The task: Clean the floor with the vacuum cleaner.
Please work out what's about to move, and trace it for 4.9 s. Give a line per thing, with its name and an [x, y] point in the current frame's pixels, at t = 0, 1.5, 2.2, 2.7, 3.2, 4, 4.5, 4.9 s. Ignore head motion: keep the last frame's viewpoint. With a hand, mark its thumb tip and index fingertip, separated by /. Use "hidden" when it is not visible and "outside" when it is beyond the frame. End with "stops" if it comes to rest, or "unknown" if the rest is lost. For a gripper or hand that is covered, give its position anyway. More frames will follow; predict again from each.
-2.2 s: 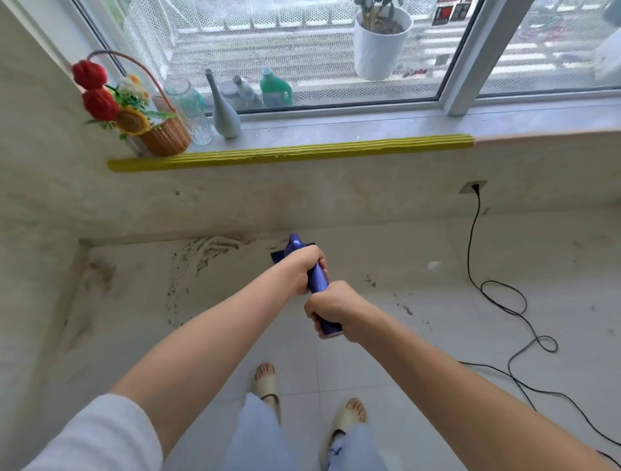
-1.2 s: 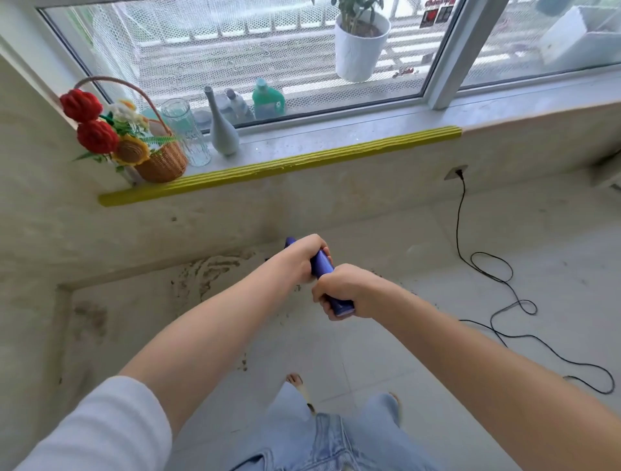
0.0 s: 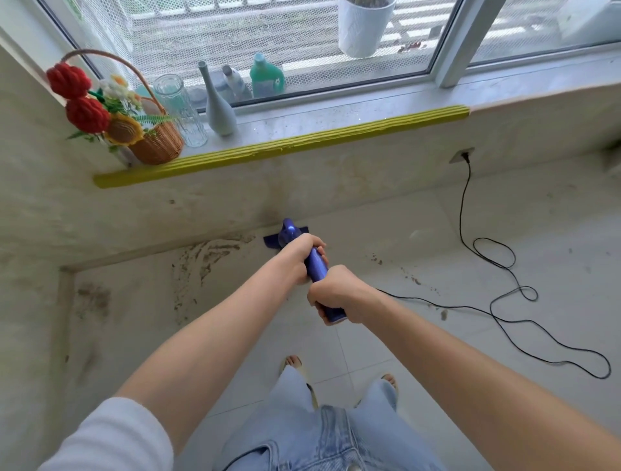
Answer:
blue corded stick vacuum cleaner: [314, 265] [311, 244] [295, 247] [296, 254] [308, 284] [217, 311] [190, 305] [195, 298]
left hand: [325, 252]/[319, 248] [322, 234]/[315, 229] [306, 237]/[299, 230] [307, 244]/[303, 238] [312, 266]/[311, 263] [229, 290]/[221, 289] [208, 290]/[197, 287] [218, 280]/[207, 279]
right hand: [319, 300]/[317, 290] [310, 275]/[310, 267] [300, 276]/[297, 268] [300, 284]/[298, 276] [324, 314]/[319, 306] [218, 349]/[213, 340] [177, 345]/[178, 336] [176, 339]/[178, 329]

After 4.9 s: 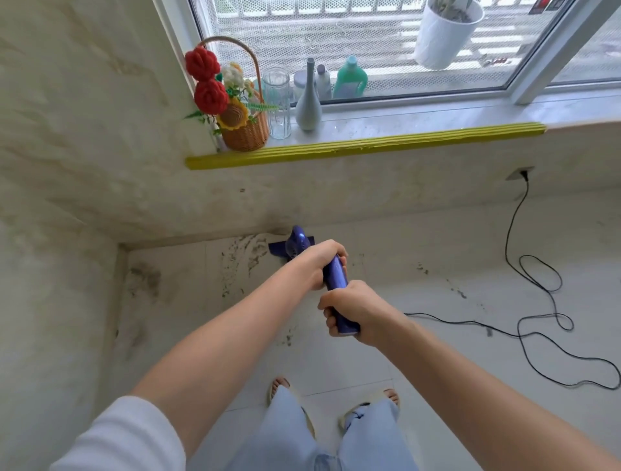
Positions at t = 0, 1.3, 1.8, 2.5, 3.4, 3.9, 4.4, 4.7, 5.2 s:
blue corded stick vacuum cleaner: [333, 273] [347, 289] [367, 269] [370, 275] [360, 254] [354, 278] [301, 282] [292, 258] [296, 251]
left hand: [345, 260]/[340, 257] [354, 278]/[353, 272] [370, 259]/[370, 257] [376, 264]/[374, 260] [367, 245]/[365, 241] [357, 262]/[361, 260] [307, 267]/[308, 265] [299, 245]/[297, 246] [304, 240]/[302, 239]
right hand: [323, 308]/[323, 299] [345, 325]/[342, 312] [369, 300]/[366, 291] [374, 309]/[372, 301] [362, 283]/[358, 275] [356, 313]/[355, 305] [298, 317]/[295, 308] [289, 290]/[287, 282] [290, 281]/[287, 272]

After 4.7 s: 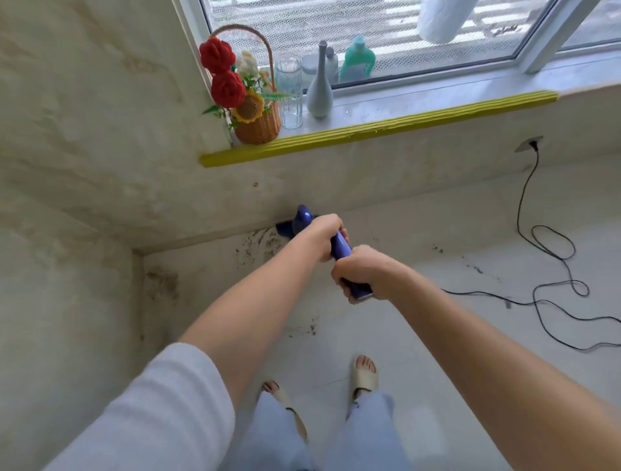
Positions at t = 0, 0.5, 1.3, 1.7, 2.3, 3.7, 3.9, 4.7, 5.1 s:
blue corded stick vacuum cleaner: [339, 246] [341, 239] [352, 256] [359, 270] [312, 302] [274, 288] [270, 293] [229, 301] [218, 300]
left hand: [340, 233]/[341, 234] [345, 228]/[345, 227] [360, 246]/[357, 242] [363, 257]/[364, 254] [315, 283]/[316, 280] [280, 269]/[283, 270] [276, 274]/[280, 275] [247, 285]/[241, 281] [239, 284]/[234, 279]
right hand: [343, 278]/[341, 270] [342, 269]/[337, 261] [354, 290]/[350, 280] [363, 307]/[360, 297] [312, 342]/[307, 332] [262, 324]/[264, 312] [257, 333]/[258, 320] [217, 342]/[215, 332] [205, 341]/[203, 331]

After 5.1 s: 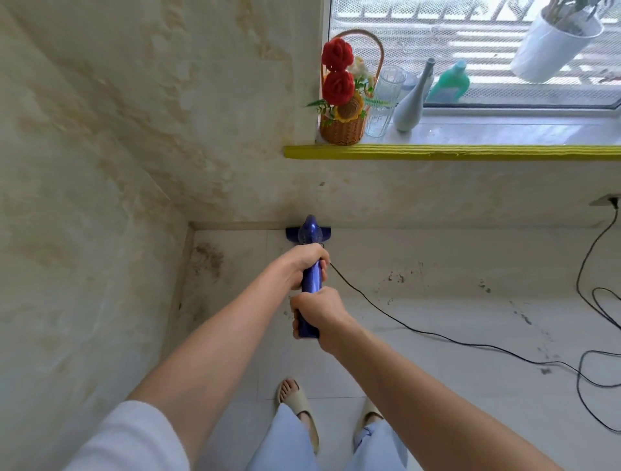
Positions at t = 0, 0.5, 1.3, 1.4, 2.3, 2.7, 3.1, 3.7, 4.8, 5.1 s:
blue corded stick vacuum cleaner: [311, 277] [324, 258] [327, 248] [327, 251] [354, 282] [349, 286] [353, 298] [346, 306] [361, 300] [301, 266]
left hand: [327, 267]/[326, 261] [337, 251]/[335, 245] [338, 242]/[335, 236] [339, 244]/[335, 239] [360, 269]/[361, 265] [357, 272]/[356, 268] [357, 279]/[353, 273] [355, 290]/[353, 287] [373, 292]/[374, 285] [323, 255]/[320, 251]
right hand: [298, 311]/[298, 301] [313, 292]/[313, 282] [319, 281]/[318, 269] [319, 282]/[318, 272] [349, 318]/[350, 309] [346, 322]/[344, 312] [349, 334]/[351, 325] [331, 346]/[340, 336] [354, 339]/[355, 329] [288, 301]/[288, 289]

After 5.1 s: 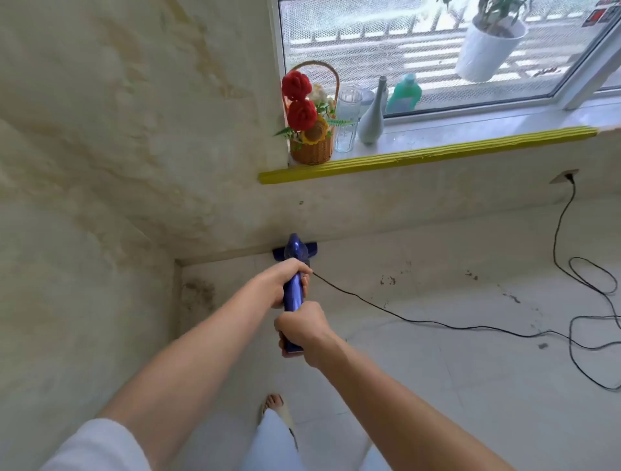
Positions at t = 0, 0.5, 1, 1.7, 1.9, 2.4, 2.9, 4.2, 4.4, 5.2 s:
blue corded stick vacuum cleaner: [293, 292] [278, 304] [271, 297] [245, 280] [239, 279] [283, 317] [294, 352] [219, 294] [227, 275] [239, 285]
left hand: [313, 276]/[309, 274] [288, 291]/[284, 289] [286, 286]/[279, 286] [262, 269]/[257, 267] [255, 267]/[250, 265] [292, 301]/[286, 307] [302, 331]/[299, 332] [241, 279]/[234, 278] [246, 264]/[241, 263] [258, 272]/[250, 270]
right hand: [286, 329]/[284, 317] [265, 345]/[267, 335] [256, 336]/[258, 323] [227, 318]/[227, 305] [226, 316]/[225, 303] [288, 360]/[283, 350] [298, 401]/[292, 388] [202, 333]/[202, 323] [213, 312]/[210, 301] [222, 322]/[225, 313]

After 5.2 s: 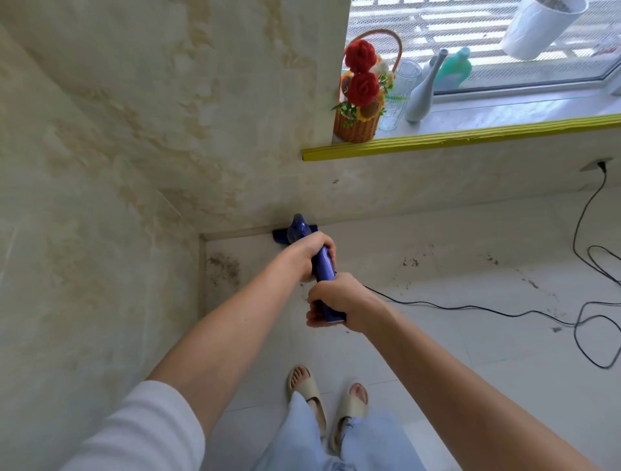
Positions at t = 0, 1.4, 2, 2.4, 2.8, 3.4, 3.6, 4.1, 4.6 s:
blue corded stick vacuum cleaner: [322, 265] [252, 297] [210, 300] [208, 280] [202, 293] [213, 273] [211, 274] [202, 295] [182, 291]
left hand: [333, 253]/[330, 251] [267, 285]/[263, 284] [231, 286]/[224, 283] [231, 268]/[225, 265] [227, 278]/[219, 275] [237, 261]/[230, 258] [233, 262]/[227, 259] [224, 279]/[216, 279] [207, 276]/[197, 274]
right hand: [314, 302]/[314, 293] [241, 345]/[240, 328] [188, 345]/[190, 329] [185, 323]/[187, 307] [178, 338]/[181, 322] [193, 315]/[197, 299] [190, 317]/[193, 300] [186, 341]/[185, 327] [162, 336]/[163, 320]

